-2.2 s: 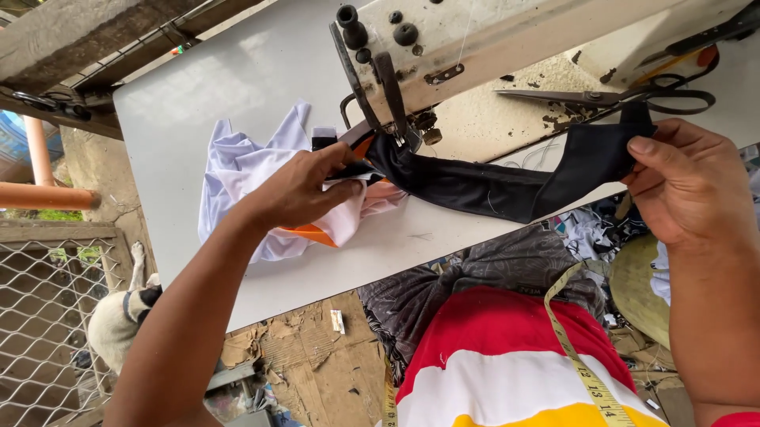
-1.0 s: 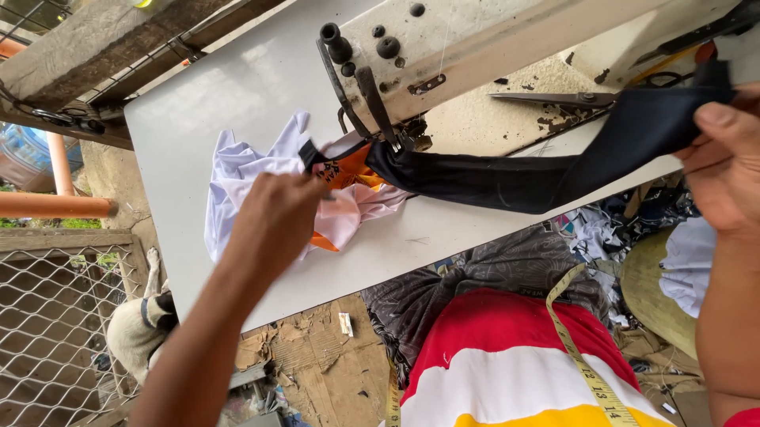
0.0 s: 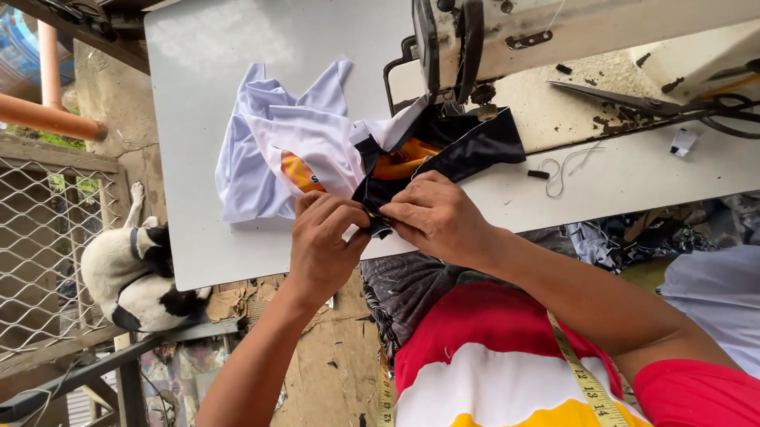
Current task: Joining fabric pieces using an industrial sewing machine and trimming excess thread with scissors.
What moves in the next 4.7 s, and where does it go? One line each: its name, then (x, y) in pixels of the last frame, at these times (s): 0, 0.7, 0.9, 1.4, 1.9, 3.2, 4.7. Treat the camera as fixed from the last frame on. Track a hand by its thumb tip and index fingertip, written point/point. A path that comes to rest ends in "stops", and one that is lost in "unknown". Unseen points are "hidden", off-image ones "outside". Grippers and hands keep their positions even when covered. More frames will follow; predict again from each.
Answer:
white and orange jersey: (303, 148) (304, 143) (306, 143) (311, 139) (310, 134) (317, 125) (325, 130)
black fabric strip: (463, 154) (466, 152) (467, 153) (473, 151) (474, 149) (451, 215) (450, 189)
left hand: (364, 217)/(365, 224) (369, 211)/(371, 189) (371, 214)/(379, 190) (375, 220)/(383, 201) (377, 213)/(384, 205) (336, 213)/(334, 208) (390, 188)/(399, 186)
right hand: (389, 212)/(381, 213) (391, 212)/(379, 210) (392, 212)/(380, 211) (388, 215)/(383, 207) (390, 215)/(380, 206) (506, 217)/(505, 213) (459, 258)/(468, 258)

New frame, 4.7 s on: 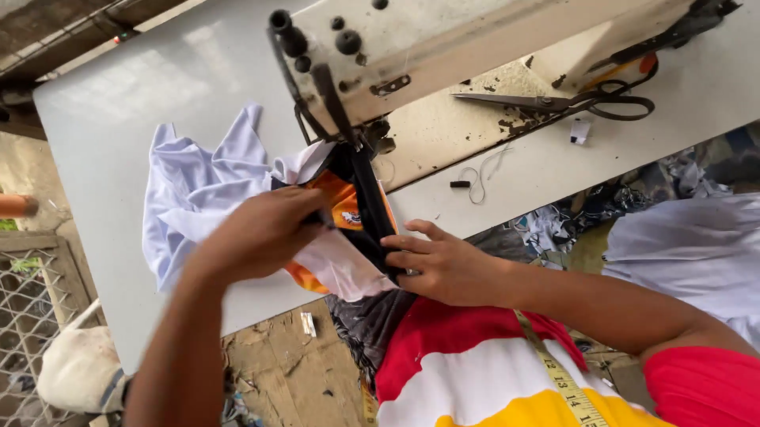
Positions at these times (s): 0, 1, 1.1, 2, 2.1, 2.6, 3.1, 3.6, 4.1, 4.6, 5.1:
white and orange jersey: (232, 190) (246, 167) (245, 168) (246, 171) (246, 175) (244, 184) (247, 208) (243, 203) (241, 203) (243, 209) (235, 214)
black fabric strip: (374, 219) (381, 197) (381, 200) (383, 236) (383, 237) (383, 239) (384, 211) (375, 221) (377, 219) (385, 226) (385, 219)
left hand: (313, 233)/(322, 227) (202, 255)/(229, 251) (208, 257)/(234, 252) (250, 265)/(273, 263) (256, 266)/(279, 263) (288, 270)/(305, 267) (341, 246)/(343, 233) (345, 219)/(345, 215) (340, 212)/(344, 213) (366, 226)/(373, 219) (366, 229)/(367, 229)
right hand: (397, 285)/(406, 282) (385, 247)/(386, 232) (387, 244)/(391, 234) (402, 281)/(408, 285) (403, 280)/(409, 281) (406, 276)/(406, 282) (413, 270)/(420, 266) (402, 283)/(405, 286) (413, 283)/(416, 284) (418, 294)/(413, 290) (429, 286)/(422, 283)

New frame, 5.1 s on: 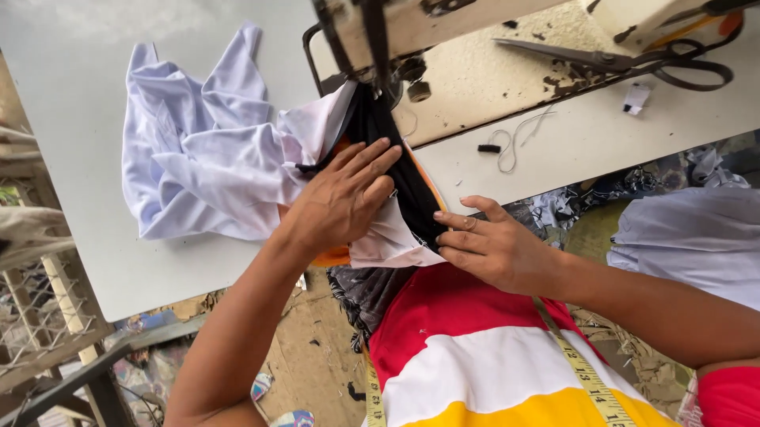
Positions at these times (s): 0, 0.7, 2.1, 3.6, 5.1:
white and orange jersey: (232, 160) (224, 139) (214, 120) (222, 151) (216, 126)
black fabric strip: (404, 180) (394, 169) (371, 150) (371, 151) (367, 134)
left hand: (382, 190)/(382, 191) (369, 159)/(368, 160) (281, 226)/(280, 222) (361, 208)/(360, 200) (336, 173)/(331, 160)
right hand: (446, 259)/(438, 255) (418, 240)/(411, 236) (401, 196)/(400, 202) (415, 215)/(410, 219) (396, 190)/(396, 193)

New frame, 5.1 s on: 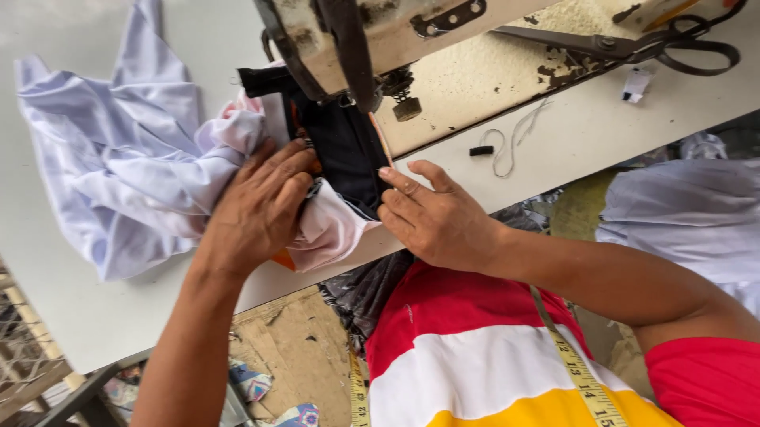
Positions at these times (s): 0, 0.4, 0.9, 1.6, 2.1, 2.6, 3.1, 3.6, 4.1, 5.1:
white and orange jersey: (166, 160) (156, 156) (156, 151) (159, 151) (152, 186) (140, 181) (130, 190) (160, 167) (165, 162) (167, 165)
black fabric strip: (347, 148) (342, 139) (337, 135) (330, 199) (319, 179) (321, 181) (321, 203) (364, 187) (371, 196) (377, 199)
left hand: (316, 197)/(308, 180) (314, 182)/(308, 156) (341, 210)/(303, 170) (315, 296)/(330, 293) (318, 301)/(308, 292) (298, 294)/(318, 290) (322, 345)/(313, 351) (352, 180)/(328, 169) (348, 189)/(344, 169) (356, 225)/(371, 204)
right hand: (385, 210)/(386, 211) (382, 181)/(379, 189) (380, 165)/(373, 169) (368, 125)/(362, 127) (334, 265)/(315, 249) (327, 299)/(317, 274) (358, 291)/(342, 293) (409, 271)/(400, 269) (416, 276)/(404, 273) (422, 271)/(412, 272)

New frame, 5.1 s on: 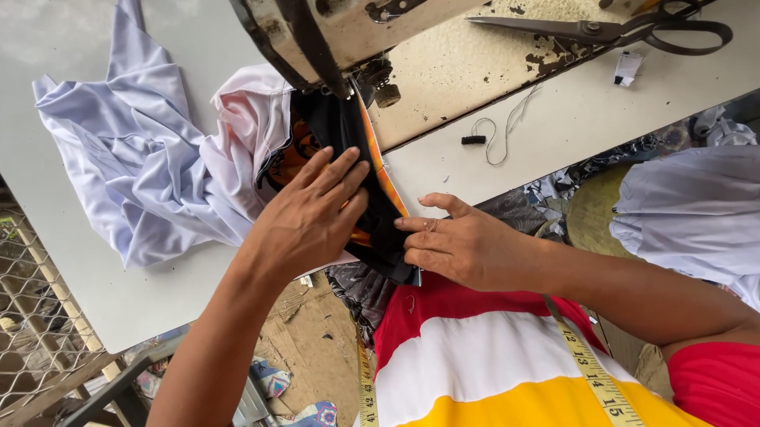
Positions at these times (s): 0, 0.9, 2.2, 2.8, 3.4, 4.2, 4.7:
white and orange jersey: (178, 160) (180, 174) (172, 153) (168, 146) (158, 143) (134, 127) (140, 137)
black fabric strip: (370, 190) (357, 150) (357, 175) (349, 158) (340, 147) (328, 127) (324, 120)
left hand: (352, 215)/(366, 195) (364, 210)/(389, 183) (341, 161)/(357, 143) (325, 157)/(355, 132) (315, 177)/(324, 160) (295, 126)/(305, 108) (342, 154)/(343, 154)
right hand: (415, 257)/(405, 259) (422, 260)/(411, 258) (391, 199)/(383, 202) (382, 174)/(374, 173) (379, 174)/(373, 179) (367, 131)/(356, 122) (378, 139)/(362, 134)

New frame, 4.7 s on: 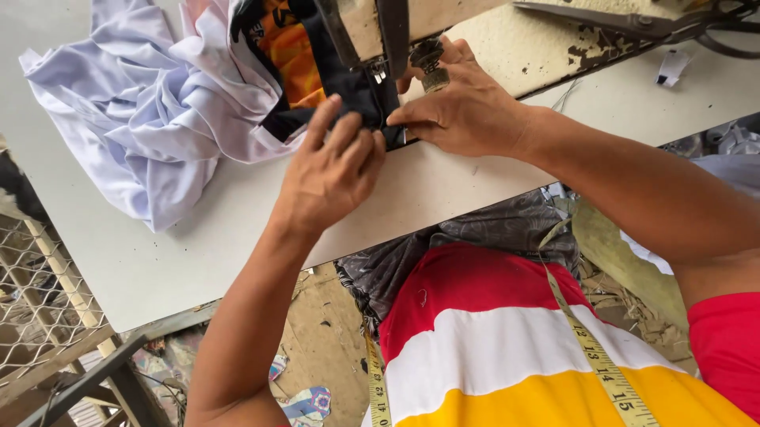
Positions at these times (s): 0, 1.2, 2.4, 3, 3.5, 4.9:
white and orange jersey: (166, 107) (173, 103) (175, 104) (169, 100) (164, 94) (191, 107)
black fabric strip: (356, 101) (357, 89) (375, 101) (353, 92) (348, 91) (319, 76)
left hand: (376, 137)/(377, 137) (385, 124)/(387, 119) (378, 117)/(375, 113) (366, 135)/(383, 122) (368, 140)/(385, 126) (365, 86)/(374, 79)
right hand: (407, 124)/(391, 118) (405, 131)/(387, 117) (405, 119)/(409, 110) (406, 131)/(394, 125) (408, 131)/(399, 123) (393, 51)/(408, 38)

